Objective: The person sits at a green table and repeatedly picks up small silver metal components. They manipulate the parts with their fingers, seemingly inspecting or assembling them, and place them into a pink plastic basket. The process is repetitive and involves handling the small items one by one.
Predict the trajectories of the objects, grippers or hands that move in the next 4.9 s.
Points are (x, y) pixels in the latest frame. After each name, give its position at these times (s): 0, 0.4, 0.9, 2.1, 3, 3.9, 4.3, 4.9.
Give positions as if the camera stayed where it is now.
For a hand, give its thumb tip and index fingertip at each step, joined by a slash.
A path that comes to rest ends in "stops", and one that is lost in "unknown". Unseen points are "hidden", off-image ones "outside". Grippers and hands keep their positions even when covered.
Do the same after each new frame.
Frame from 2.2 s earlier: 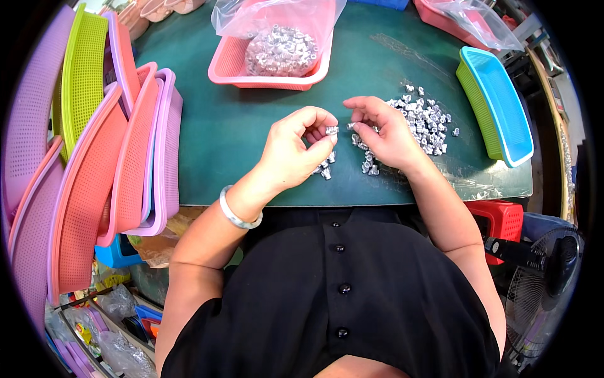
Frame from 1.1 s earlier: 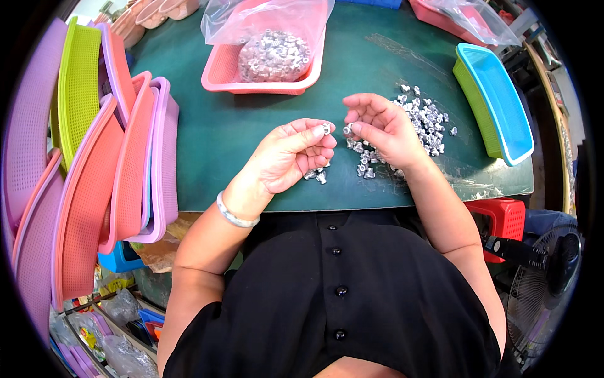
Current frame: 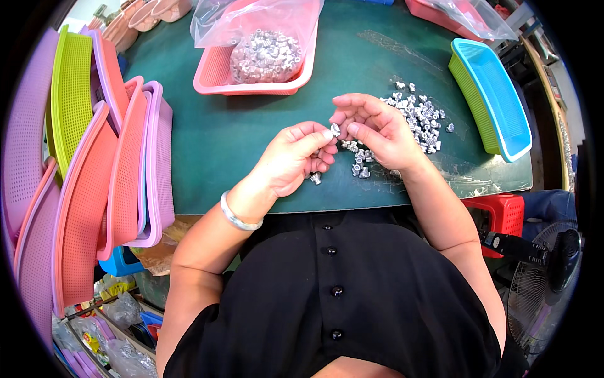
handful of silver metal parts: hidden hidden (301, 148) (293, 146) (304, 162) (308, 164) (308, 166) (309, 159)
left hand: (328, 131)/(331, 137) (323, 133)/(326, 134) (308, 131)/(311, 130) (291, 127)/(303, 129) (315, 137)/(324, 145) (317, 136)/(330, 150) (318, 138)/(331, 152) (313, 148)/(324, 142)
right hand: (352, 125)/(337, 102) (351, 130)/(337, 101) (352, 137)/(335, 117) (337, 134)/(320, 111) (335, 141)/(321, 100) (338, 141)/(331, 94) (340, 140)/(331, 96) (358, 139)/(344, 110)

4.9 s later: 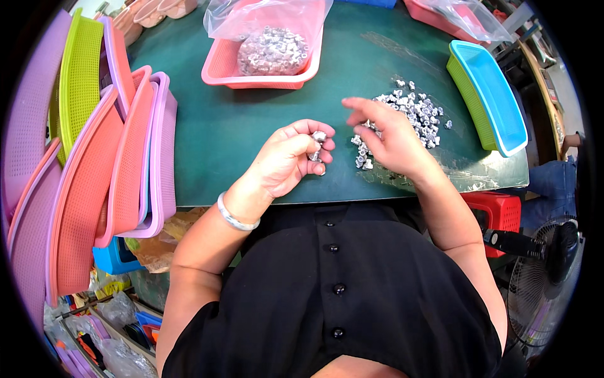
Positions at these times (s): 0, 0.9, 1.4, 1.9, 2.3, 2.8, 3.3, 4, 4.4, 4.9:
handful of silver metal parts: (315, 149) (319, 159) (319, 159) (316, 143) (320, 159) (321, 161) (323, 158) (325, 158) stops
left hand: (319, 138)/(330, 134) (336, 136)/(340, 142) (336, 133)/(340, 141) (341, 143)/(343, 139) (334, 135)/(341, 140) (332, 132)/(342, 144) (322, 122)/(349, 137) (317, 116)/(348, 129) (318, 116)/(350, 135) (332, 131)/(347, 139)
right hand: (362, 132)/(349, 104) (357, 142)/(348, 97) (358, 141)/(350, 97) (358, 143)/(349, 98) (353, 142)/(347, 102) (352, 143)/(346, 105) (356, 142)/(348, 107) (350, 149)/(330, 113) (352, 149)/(338, 104) (353, 145)/(344, 101)

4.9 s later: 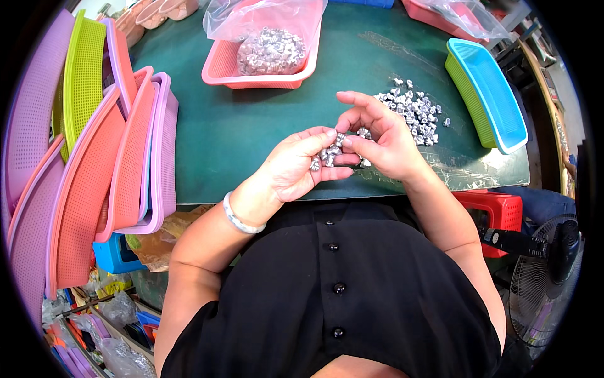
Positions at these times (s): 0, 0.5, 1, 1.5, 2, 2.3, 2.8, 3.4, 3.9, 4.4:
handful of silver metal parts: (327, 156) (326, 157) (324, 155) (323, 157) (322, 152) (323, 149) (282, 145) (293, 145) (288, 153) (287, 153)
left hand: (329, 128)/(344, 136) (330, 129)/(344, 135) (320, 122)/(346, 137) (329, 132)/(349, 134) (326, 134)/(346, 133) (318, 122)/(345, 130) (291, 124)/(298, 118) (320, 138)/(320, 142) (292, 130)/(314, 130) (291, 134)/(311, 126)
right hand: (349, 142)/(340, 98) (348, 140)/(340, 98) (349, 135)/(342, 98) (351, 133)/(342, 100) (353, 134)/(343, 102) (356, 130)/(342, 103) (337, 152)/(322, 121) (323, 149)/(307, 108) (325, 147)/(309, 122) (329, 145)/(314, 116)

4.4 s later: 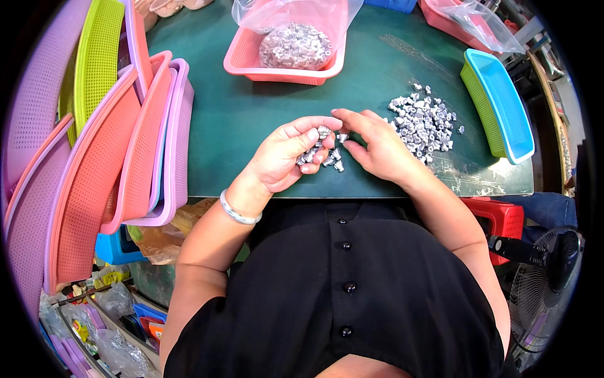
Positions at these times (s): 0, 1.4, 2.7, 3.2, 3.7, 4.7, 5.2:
handful of silver metal parts: (311, 149) (318, 159) (320, 142) (314, 155) (299, 148) (302, 149) (307, 139)
small silver metal part: (343, 138) (342, 135) (339, 139) (329, 130) hidden hidden hidden
small silver metal part: (336, 154) (336, 154) (336, 154) (336, 154) (334, 152) (339, 146) (338, 141)
left hand: (317, 130)/(336, 124) (323, 123)/(338, 142) (346, 147)/(333, 139) (328, 130)/(324, 132) (305, 122)/(310, 128) (321, 139)/(322, 136) (334, 137)/(335, 131)
right hand: (351, 144)/(338, 114) (352, 137)/(344, 103) (351, 142)/(345, 105) (352, 140)/(344, 106) (344, 155)/(328, 133) (348, 148)/(337, 116) (348, 135)/(341, 106)

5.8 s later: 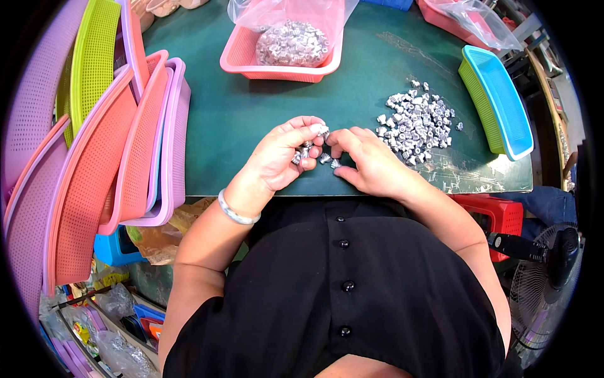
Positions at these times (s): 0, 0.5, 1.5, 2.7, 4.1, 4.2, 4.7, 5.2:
handful of silver metal parts: (302, 152) (311, 156) (313, 159) (297, 146) (296, 142) (296, 143) (311, 156) (309, 153)
small silver metal part: (335, 163) (340, 139) (336, 142) hidden hidden hidden hidden hidden
small silver metal part: (324, 158) (324, 158) (324, 158) (324, 158) (330, 142) (330, 138) (333, 134) (324, 129)
left hand: (314, 125)/(319, 126) (325, 127)/(329, 138) (328, 133)/(336, 133) (300, 119)/(307, 124) (298, 116)/(304, 122) (297, 116)/(305, 121) (323, 124)/(333, 141) (314, 120)/(324, 136)
right hand: (342, 170)/(333, 144) (346, 146)/(347, 99) (348, 144)/(347, 98) (339, 144)/(320, 114) (334, 152)/(334, 115) (336, 145)/(337, 104) (343, 127)/(340, 94) (339, 129)/(335, 97)

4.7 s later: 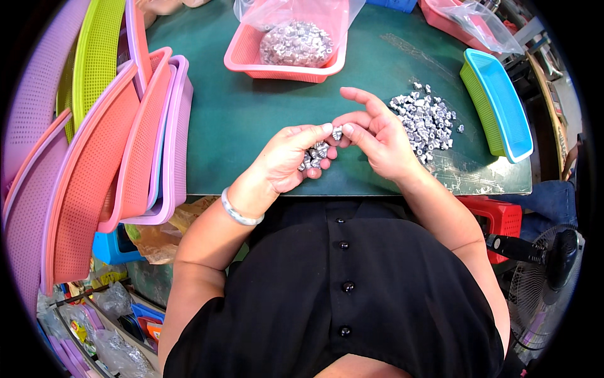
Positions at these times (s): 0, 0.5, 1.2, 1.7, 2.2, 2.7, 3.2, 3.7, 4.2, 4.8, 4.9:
handful of silver metal parts: (314, 156) (312, 153) (304, 142) (311, 152) (336, 136) (359, 118) (362, 113) (361, 103) (362, 103) (365, 110) (364, 110)
small silver metal part: hidden hidden (324, 141) (329, 130) (363, 106) (389, 88) (391, 86) stops
left hand: (327, 124)/(336, 141) (317, 119)/(328, 136) (303, 109)/(311, 122) (322, 116)/(324, 131) (351, 110)/(351, 117) (374, 94)/(375, 101) (376, 89)/(378, 95) stops
right hand: (347, 127)/(343, 94) (342, 129)/(338, 97) (327, 145)/(318, 118) (334, 133)/(327, 110) (365, 117)/(366, 88) (386, 101)/(392, 76) (384, 103)/(388, 86) (387, 102)/(392, 86) stops

